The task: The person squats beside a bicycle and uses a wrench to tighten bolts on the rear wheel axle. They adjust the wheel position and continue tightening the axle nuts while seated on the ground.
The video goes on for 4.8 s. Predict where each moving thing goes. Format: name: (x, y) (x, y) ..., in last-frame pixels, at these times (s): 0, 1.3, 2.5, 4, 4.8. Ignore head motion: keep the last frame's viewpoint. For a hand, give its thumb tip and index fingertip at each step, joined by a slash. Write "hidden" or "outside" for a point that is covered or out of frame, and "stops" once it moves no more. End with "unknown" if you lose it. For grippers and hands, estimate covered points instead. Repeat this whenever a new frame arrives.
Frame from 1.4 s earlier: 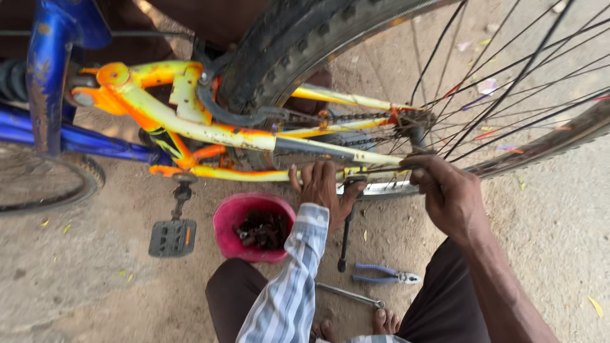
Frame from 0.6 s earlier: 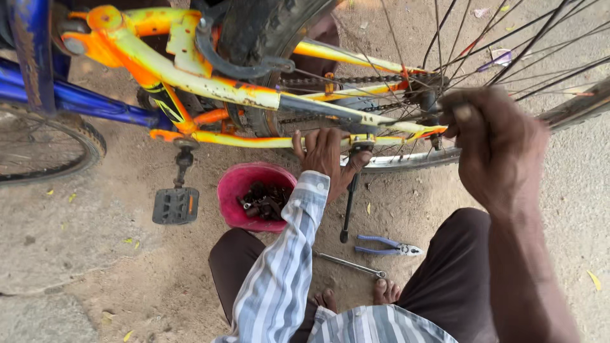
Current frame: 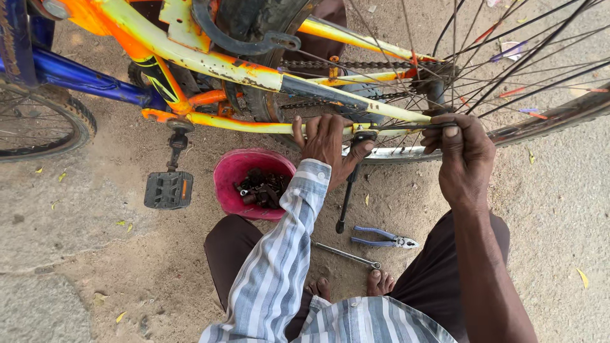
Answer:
small dark spanner: (408, 127) (394, 125) (447, 189) (406, 201) (406, 201)
long silver ring wrench: (345, 254) (345, 254) (345, 254) (337, 244) (386, 223)
pink plastic container: (254, 184) (254, 184) (260, 182) (154, 270) (158, 276)
left hand: (375, 146)/(346, 127) (386, 146)/(358, 132) (223, 187)/(205, 180) (163, 304)/(165, 298) (238, 169)/(205, 153)
right hand: (449, 127)/(437, 123) (444, 118)/(435, 117) (470, 175)/(460, 172) (352, 245)/(351, 245) (395, 228)/(391, 221)

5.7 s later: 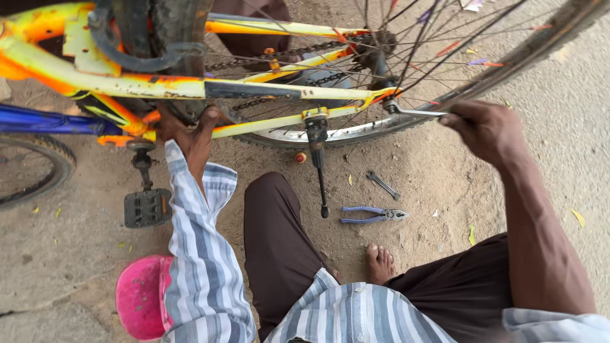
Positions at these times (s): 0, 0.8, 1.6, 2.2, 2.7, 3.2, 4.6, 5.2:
long silver ring wrench: (434, 113) hidden (356, 142) (399, 148) (409, 123) (454, 86) (447, 172) (421, 176)
left hand: (220, 110)/(157, 90) (223, 116)/(161, 101) (231, 113)/(177, 89) (228, 118)/(168, 93) (231, 113)/(163, 97) (231, 113)/(168, 104) (229, 110)/(155, 98) (230, 113)/(162, 94)
right hand: (446, 119)/(451, 119) (457, 38)/(450, 37) (339, 165)/(343, 156) (407, 148)/(388, 153) (405, 121)/(399, 131) (428, 104)/(430, 101) (398, 172)/(409, 169) (374, 212)/(375, 215)

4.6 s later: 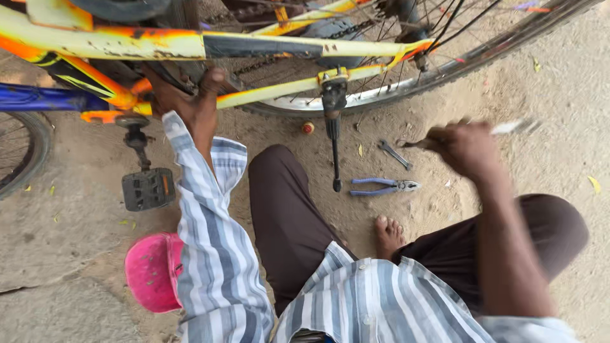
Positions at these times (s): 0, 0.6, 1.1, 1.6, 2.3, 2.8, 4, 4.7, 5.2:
long silver ring wrench: (467, 135) (429, 143) (429, 143) (429, 143) (429, 143) (429, 143) (429, 143) (429, 143) (417, 146)
blue-handled pliers: (384, 187) (388, 185) (447, 110) (445, 90) (454, 83) hidden (489, 82) (383, 141) (352, 180)
left hand: (224, 69)/(135, 56) (226, 73)/(143, 51) (222, 74)/(143, 53) (214, 68)/(143, 50) (208, 78)/(144, 61) (209, 80)/(151, 62) (197, 74)/(144, 55) (202, 78)/(140, 63) (212, 78)/(143, 63)
right hand: (413, 137)/(425, 133) (381, 178)/(382, 181) (433, 154)/(441, 133) (425, 130)/(431, 105) (413, 99)/(412, 92) (566, 102)/(568, 88) (453, 84)/(454, 76) (381, 168)/(392, 168) (412, 142)/(418, 140)

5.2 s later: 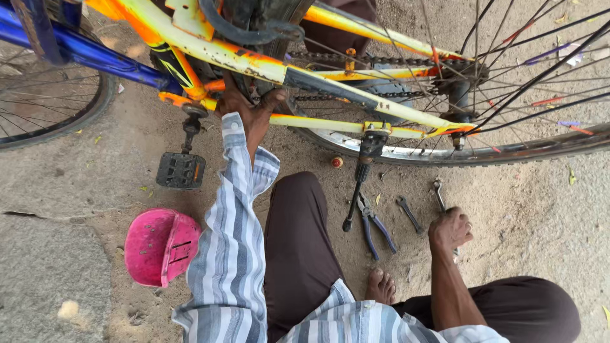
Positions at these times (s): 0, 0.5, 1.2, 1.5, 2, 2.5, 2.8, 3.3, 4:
long silver ring wrench: (445, 215) (464, 183) (461, 163) (519, 191) (541, 130) (470, 169) (603, 144) (547, 158) outside
left hand: (287, 94)/(235, 64) (291, 97)/(228, 71) (292, 100)/(226, 74) (298, 97)/(230, 66) (298, 101)/(233, 75) (298, 97)/(252, 67) (307, 99)/(236, 69) (305, 104)/(240, 73) (310, 99)/(244, 73)
right hand: (441, 209)/(448, 210) (470, 188)/(464, 199) (465, 150)/(454, 150) (496, 175)/(491, 188) (505, 162)/(533, 160) (477, 172)/(461, 175) (505, 168)/(538, 165) (483, 145)/(514, 160) (515, 155)/(520, 139)

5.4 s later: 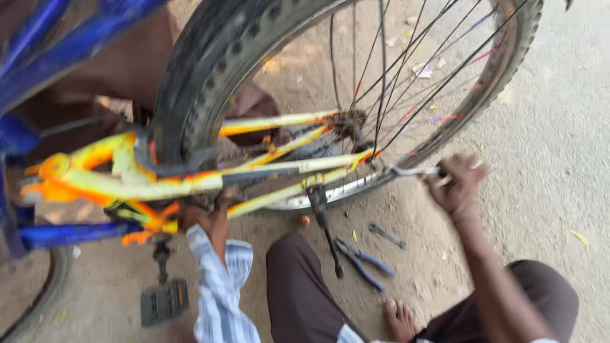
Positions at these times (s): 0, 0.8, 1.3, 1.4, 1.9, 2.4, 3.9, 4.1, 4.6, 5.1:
long silver ring wrench: (438, 171) (438, 117) (459, 129) (451, 135) (445, 161) (427, 177) (432, 141) (434, 150) (437, 169) (430, 144)
left hand: (231, 191)/(180, 184) (241, 189)/(179, 191) (229, 195)/(179, 194) (226, 197)/(179, 194) (201, 221)/(173, 216) (202, 227)/(183, 222) (231, 195)/(188, 192) (222, 200)/(195, 198) (206, 212)/(188, 210) (220, 189)/(185, 181)
right hand: (420, 170)/(437, 173) (410, 157)/(440, 131) (430, 150)/(461, 119) (425, 154)/(469, 124) (417, 172)/(460, 157) (414, 176)/(446, 168) (416, 157)/(444, 138) (407, 166)/(446, 150) (410, 177)/(444, 161) (413, 166)/(438, 146)

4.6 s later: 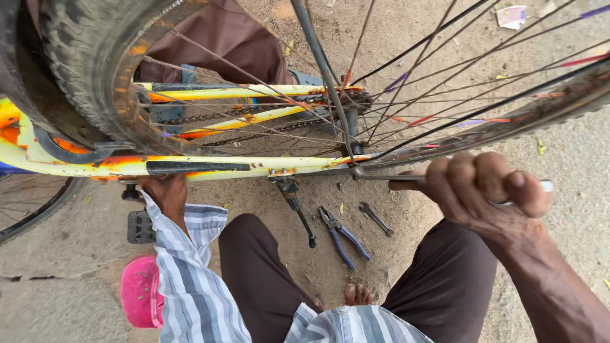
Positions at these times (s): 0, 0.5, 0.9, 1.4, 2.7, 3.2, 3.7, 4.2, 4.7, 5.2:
long silver ring wrench: (450, 180) (454, 145) (483, 164) (395, 224) stops
small oil bottle with red cap: (289, 184) (289, 184) (289, 184) (289, 184) (297, 184) (168, 241) (149, 287) stops
yellow, orange and blue bicycle: (133, 167) (124, 163) (95, 173) (102, 175) (214, 106) (228, 94) (240, 84) (187, 147) (175, 119) (206, 82)
left hand: (185, 155)/(167, 148) (194, 136)/(160, 119) (195, 139)/(162, 115) (204, 142)/(167, 117) (308, 182)/(298, 170) (217, 234)/(205, 228) (234, 198)/(222, 189) (234, 162)/(222, 162) (238, 155)/(217, 154) (282, 208)/(286, 203)
right hand: (406, 184)/(455, 181) (417, 170)/(459, 156) (453, 183)/(489, 158) (505, 92)/(476, 95) (452, 52)/(432, 81) unknown

